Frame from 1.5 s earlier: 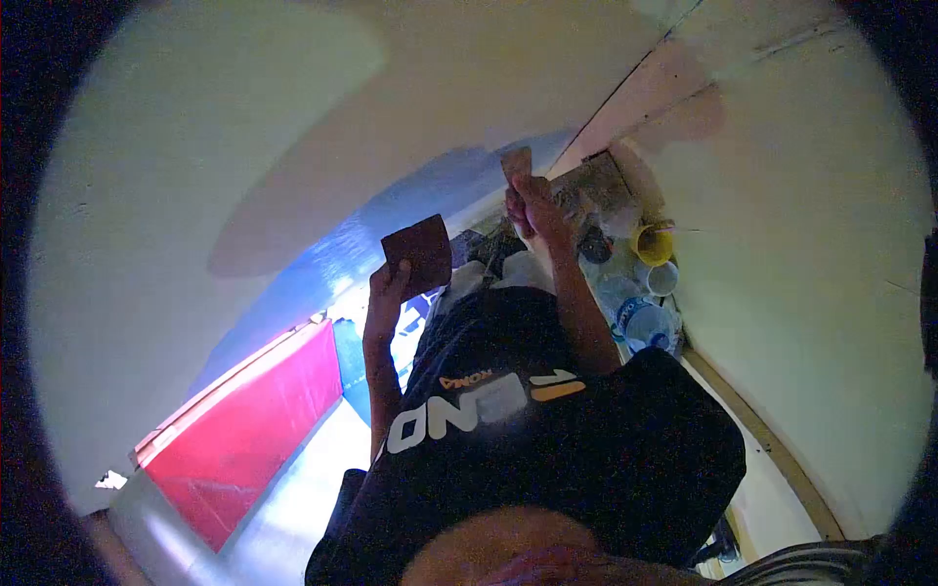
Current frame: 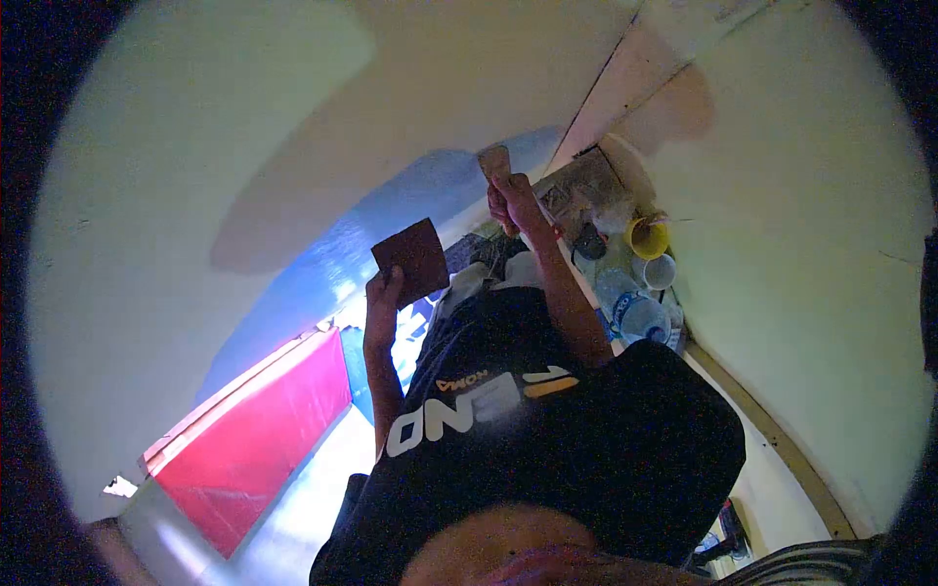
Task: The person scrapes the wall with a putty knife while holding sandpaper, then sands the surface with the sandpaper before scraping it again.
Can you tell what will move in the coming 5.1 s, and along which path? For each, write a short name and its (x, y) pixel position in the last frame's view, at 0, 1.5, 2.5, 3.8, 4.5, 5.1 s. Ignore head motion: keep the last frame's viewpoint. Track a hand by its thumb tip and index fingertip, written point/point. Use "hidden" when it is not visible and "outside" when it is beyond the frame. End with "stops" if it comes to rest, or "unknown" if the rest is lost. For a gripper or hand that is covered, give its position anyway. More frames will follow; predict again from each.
right hand: (492, 176)/(499, 202) (485, 170)/(491, 196) (494, 178)/(497, 206) (488, 157)/(494, 187) stops

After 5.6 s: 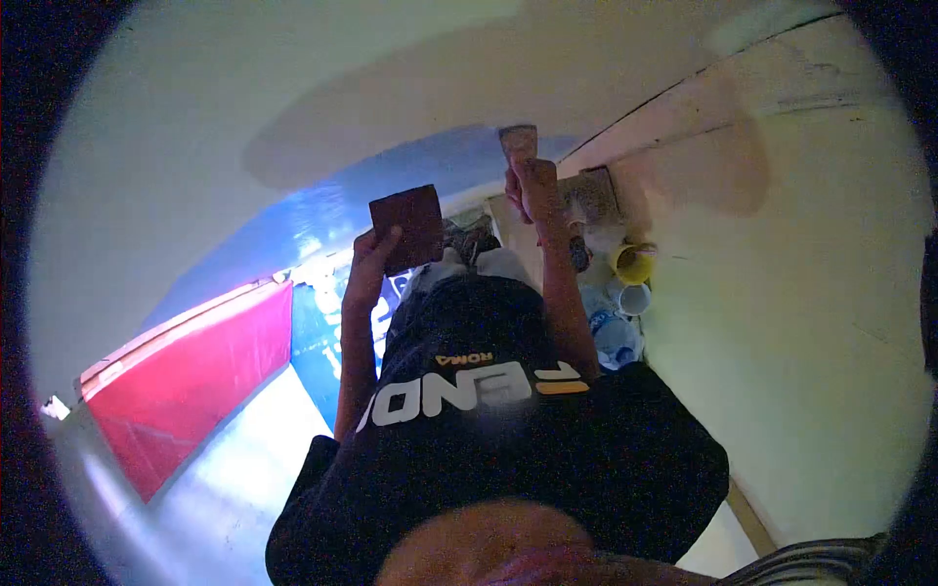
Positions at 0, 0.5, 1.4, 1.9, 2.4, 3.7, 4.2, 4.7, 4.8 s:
metal putty knife: (520, 152) (519, 154) (510, 144) (511, 141) (495, 147) (458, 152) (464, 150) (483, 145) (484, 144)
dark red sandpaper sheet: (407, 227) (404, 231) (393, 235) (379, 241) (374, 247) (367, 253) stops
left hand: (399, 232)/(406, 231) (394, 232)/(402, 231) (382, 239)/(393, 238) (370, 250)/(381, 246) (362, 250)/(375, 243) (354, 256)/(367, 250) stops
right hand: (513, 159)/(514, 192) (513, 152)/(515, 185) (502, 158)/(509, 193) (499, 152)/(508, 186) (485, 153)/(497, 186) (454, 167)/(459, 198) (458, 160)/(465, 190) (476, 153)/(484, 187) (477, 153)/(484, 186)

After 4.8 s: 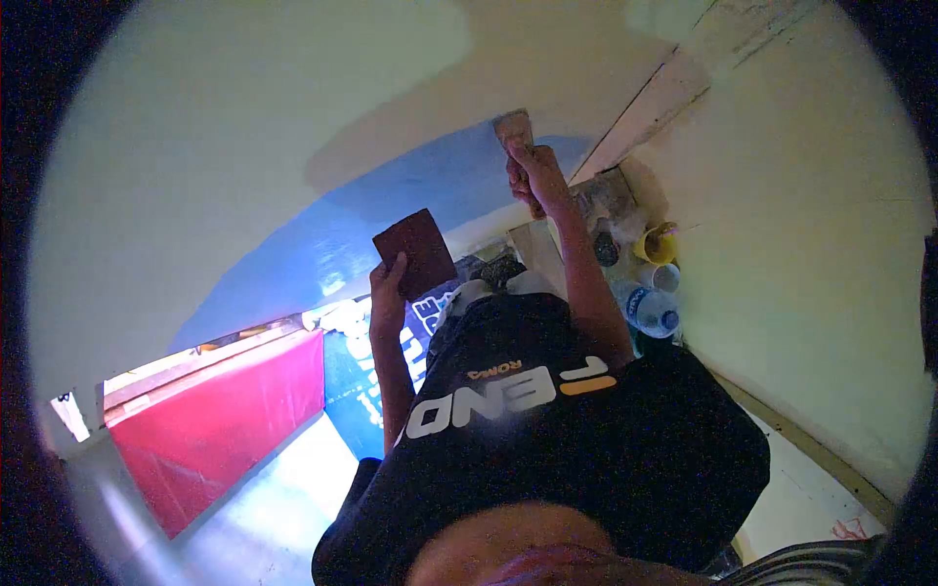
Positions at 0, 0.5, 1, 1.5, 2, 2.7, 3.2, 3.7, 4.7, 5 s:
metal putty knife: (516, 136) (527, 138) (513, 138) (507, 139) (504, 146) (509, 134) (505, 130) (510, 148) (532, 157) (556, 165)
dark red sandpaper sheet: (415, 252) (414, 251) (415, 250) (413, 247) (415, 244) (415, 233) (416, 232) (413, 233) (260, 309) (397, 186)
left hand: (402, 256)/(411, 252) (402, 256)/(409, 252) (403, 252)/(410, 248) (399, 250)/(411, 253) (404, 248)/(414, 244) (405, 236)/(415, 233) (403, 233)/(414, 232) (401, 234)/(411, 232) (292, 283)/(278, 287) (421, 185)/(390, 178)
right hand: (512, 144)/(521, 175) (523, 142)/(530, 173) (507, 143)/(518, 177) (503, 148)/(509, 180) (499, 154)/(509, 186) (504, 141)/(512, 177) (499, 136)/(509, 171) (499, 160)/(517, 185) (539, 177)/(540, 172) (570, 188)/(560, 189)

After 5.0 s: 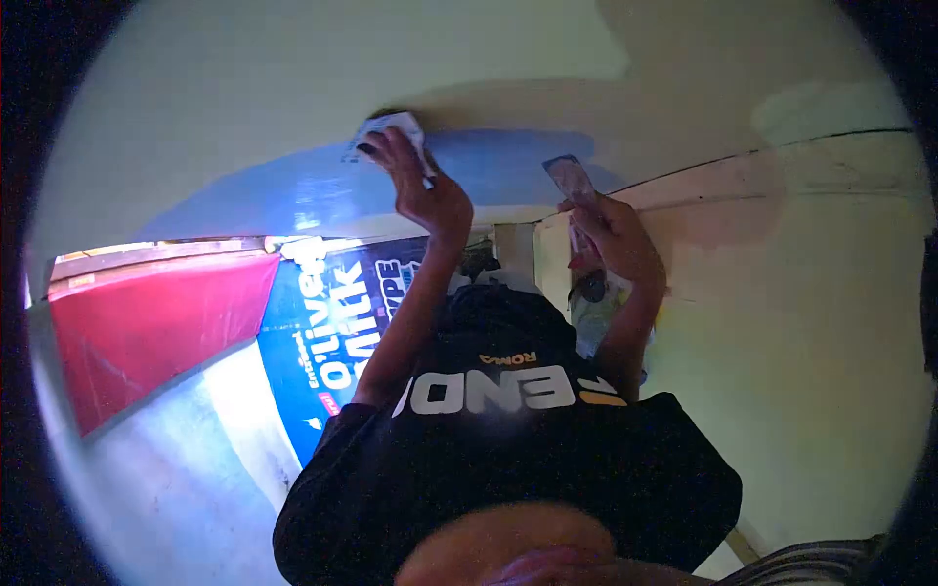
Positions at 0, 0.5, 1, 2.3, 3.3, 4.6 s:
metal putty knife: (573, 183) (633, 220) (628, 231) (582, 181) (575, 177) (582, 167)
dark red sandpaper sheet: (391, 141) (543, 172) (521, 170) (458, 220) (452, 207) (458, 205)
left hand: (419, 150)/(387, 130) (562, 205)/(585, 182) (511, 193)/(535, 172) (454, 215)/(453, 213) (444, 196)/(447, 194) (455, 200)/(450, 198)
right hand: (578, 213)/(567, 209) (626, 245)/(611, 238) (618, 255)/(609, 245) (577, 188)/(562, 204) (574, 181)/(558, 201) (581, 174)/(564, 195)

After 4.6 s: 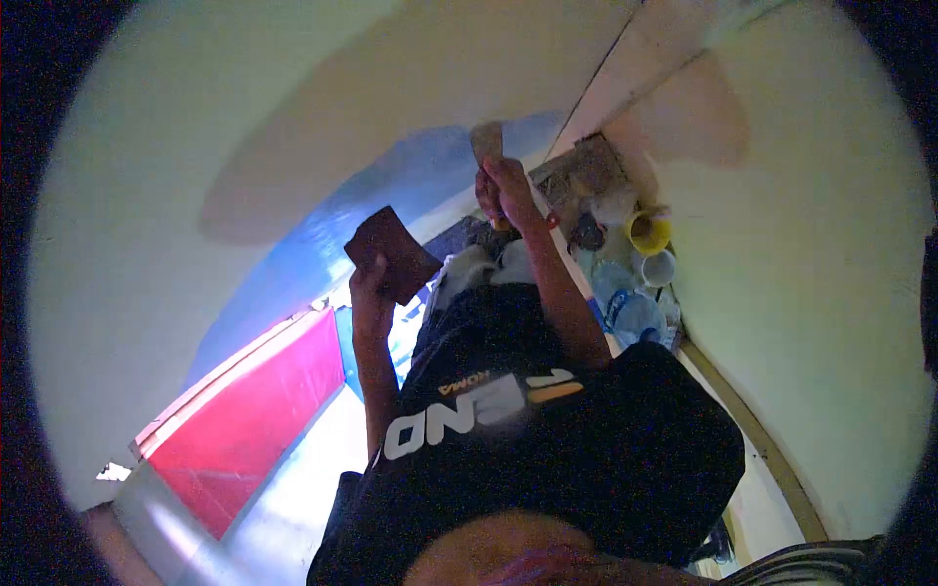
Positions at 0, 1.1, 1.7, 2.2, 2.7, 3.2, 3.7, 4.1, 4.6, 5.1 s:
dark red sandpaper sheet: (393, 255) (388, 250) (385, 253) (381, 251) (379, 246) (375, 245) (373, 245) (373, 244) (372, 250) (371, 254)
left hand: (383, 258)/(387, 249) (380, 253)/(385, 245) (378, 264)/(380, 253) (374, 265)/(380, 257) (374, 252)/(379, 246) (367, 251)/(376, 245) (366, 250)/(375, 244) (369, 254)/(375, 246) (365, 257)/(371, 248) (364, 261)/(372, 252)
right hand: (489, 159)/(488, 186) (496, 154)/(497, 181) (494, 154)/(499, 181) (493, 146)/(498, 176) (498, 149)/(505, 178) (486, 150)/(490, 181) (489, 148)/(494, 180) (486, 151)/(492, 184) (476, 140)/(490, 177) (476, 146)/(487, 177)

